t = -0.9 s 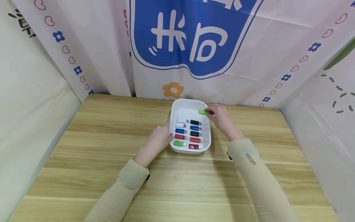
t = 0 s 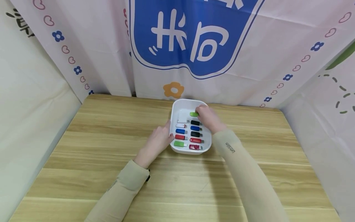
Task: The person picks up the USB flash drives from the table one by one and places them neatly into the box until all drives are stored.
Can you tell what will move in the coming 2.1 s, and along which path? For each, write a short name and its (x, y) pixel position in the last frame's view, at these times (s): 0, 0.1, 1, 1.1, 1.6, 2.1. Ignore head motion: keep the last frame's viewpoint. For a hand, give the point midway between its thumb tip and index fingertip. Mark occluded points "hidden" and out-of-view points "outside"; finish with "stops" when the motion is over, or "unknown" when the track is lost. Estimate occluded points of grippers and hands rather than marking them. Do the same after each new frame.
right hand: (192, 115) (192, 115) (192, 116) (192, 116) (191, 114) (200, 110)

